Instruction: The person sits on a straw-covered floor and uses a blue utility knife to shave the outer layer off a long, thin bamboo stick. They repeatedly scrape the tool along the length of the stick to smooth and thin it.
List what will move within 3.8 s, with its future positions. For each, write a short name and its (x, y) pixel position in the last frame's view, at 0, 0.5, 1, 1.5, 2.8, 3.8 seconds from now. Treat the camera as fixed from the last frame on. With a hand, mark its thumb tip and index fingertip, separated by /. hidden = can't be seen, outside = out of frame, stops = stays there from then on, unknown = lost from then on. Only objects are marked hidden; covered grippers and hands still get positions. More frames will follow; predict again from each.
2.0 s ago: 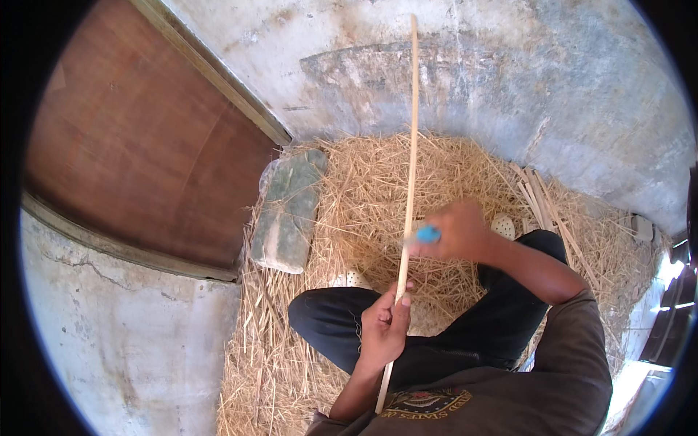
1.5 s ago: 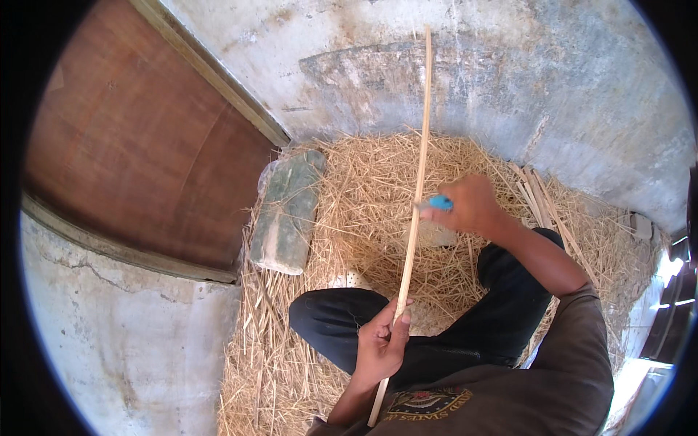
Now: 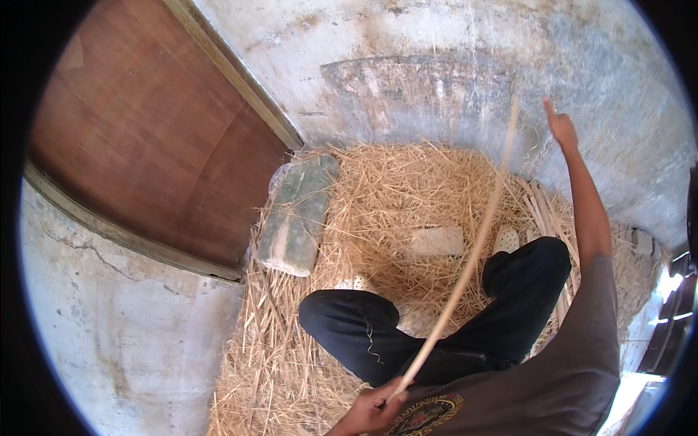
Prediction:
long thin bamboo stick: (470, 267) (417, 234) (433, 239) (434, 246) (421, 250) (421, 249)
blue utility knife: hidden (441, 257) (456, 210) (454, 197) (429, 268) (433, 259)
left hand: (402, 390)/(406, 378) (417, 297)/(414, 279) (424, 314)/(418, 295) (419, 322)/(414, 303) (404, 328)/(403, 311) (402, 341)/(401, 323)
right hand: (539, 105)/(549, 126) (429, 273)/(462, 252) (434, 236)/(465, 225) (428, 223)/(459, 220) (415, 272)/(445, 257) (419, 264)/(446, 249)

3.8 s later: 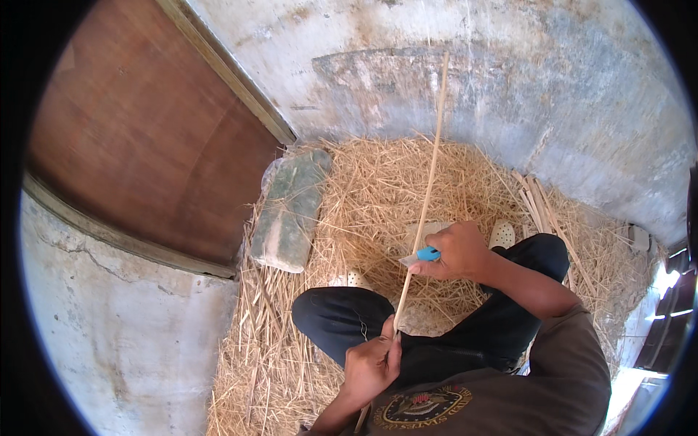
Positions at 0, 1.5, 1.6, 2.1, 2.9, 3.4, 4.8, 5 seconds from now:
long thin bamboo stick: (417, 245) (429, 248) (429, 248) (476, 256) (416, 226) (418, 232) (403, 236) (408, 235)
blue utility knife: (429, 255) (462, 166) (463, 165) (519, 102) (439, 259) (436, 231) (432, 201) (441, 184)
left hand: (398, 340)/(396, 321) (395, 357)/(394, 351) (396, 361)/(394, 358) (401, 397)/(396, 403) (421, 292)/(420, 270) (413, 317)/(412, 302) (402, 321)/(400, 307) (404, 328)/(402, 311)
right hand: (415, 261)/(442, 245) (439, 177)/(466, 179) (446, 164)/(474, 170) (504, 95)/(521, 116) (425, 276)/(458, 255) (416, 251)/(450, 237) (414, 214)/(447, 200) (422, 194)/(454, 187)

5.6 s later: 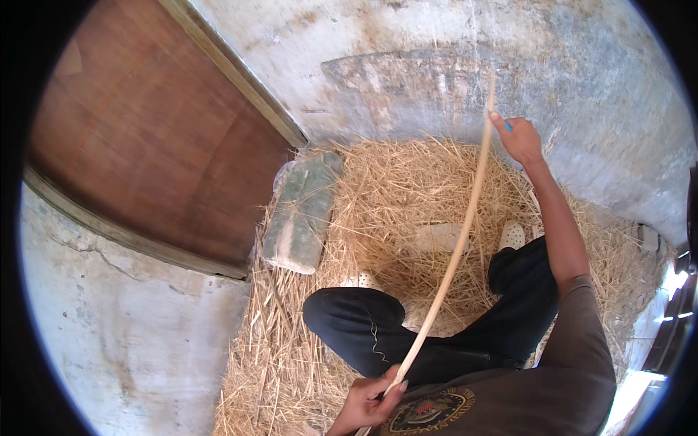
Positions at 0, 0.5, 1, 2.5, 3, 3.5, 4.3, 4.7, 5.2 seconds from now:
long thin bamboo stick: (457, 255) (414, 243) (418, 243) (402, 252) (421, 253) (416, 243) (461, 257) (419, 251) (429, 240)
blue utility knife: (507, 126) (438, 274) (445, 226) (431, 281) (447, 217) (431, 257) (510, 128) (473, 228) (440, 271)
left hand: (401, 382)/(405, 371) (408, 329)/(407, 313) (410, 331)/(409, 318) (397, 342)/(394, 327) (405, 348)/(400, 329) (404, 340)/(406, 330) (403, 379)/(405, 365) (409, 333)/(408, 313) (419, 330)/(421, 309)
right hand: (486, 118)/(505, 144) (421, 290)/(453, 269) (422, 245)/(455, 232) (417, 289)/(449, 275) (420, 254)/(454, 246) (413, 273)/(450, 255) (491, 123)/(513, 147) (455, 232)/(484, 229) (425, 278)/(458, 259)

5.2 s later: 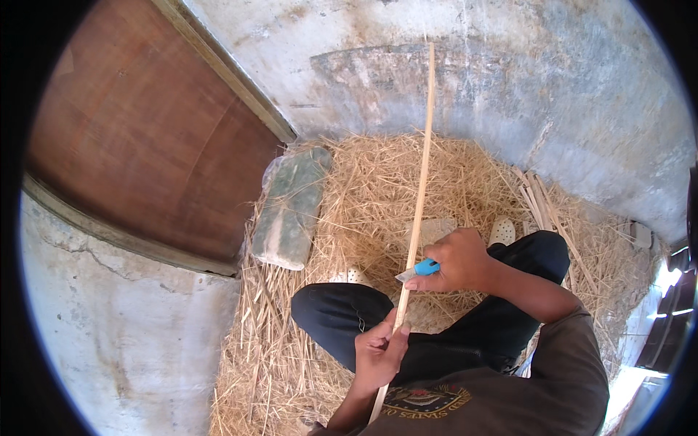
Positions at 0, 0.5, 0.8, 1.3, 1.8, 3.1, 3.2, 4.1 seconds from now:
long thin bamboo stick: (416, 235) (420, 249) (414, 239) (417, 244) (429, 244) (403, 231) (418, 232) (425, 244)
blue utility knife: (426, 267) (447, 196) (428, 254) (446, 202) (471, 173) (444, 249) (434, 258) (448, 224)
left hand: (406, 326)/(408, 306) (404, 341)/(406, 319) (396, 325)/(405, 305) (393, 341)/(404, 322) (386, 365)/(393, 343) (396, 311)/(397, 290) (406, 311)/(408, 290) (395, 353)/(396, 330)
right hand: (411, 274)/(445, 254) (419, 227)/(451, 221) (409, 276)/(441, 254) (423, 223)/(457, 215) (455, 175)/(485, 175) (430, 263)/(461, 247) (420, 275)/(453, 257) (432, 223)/(461, 217)

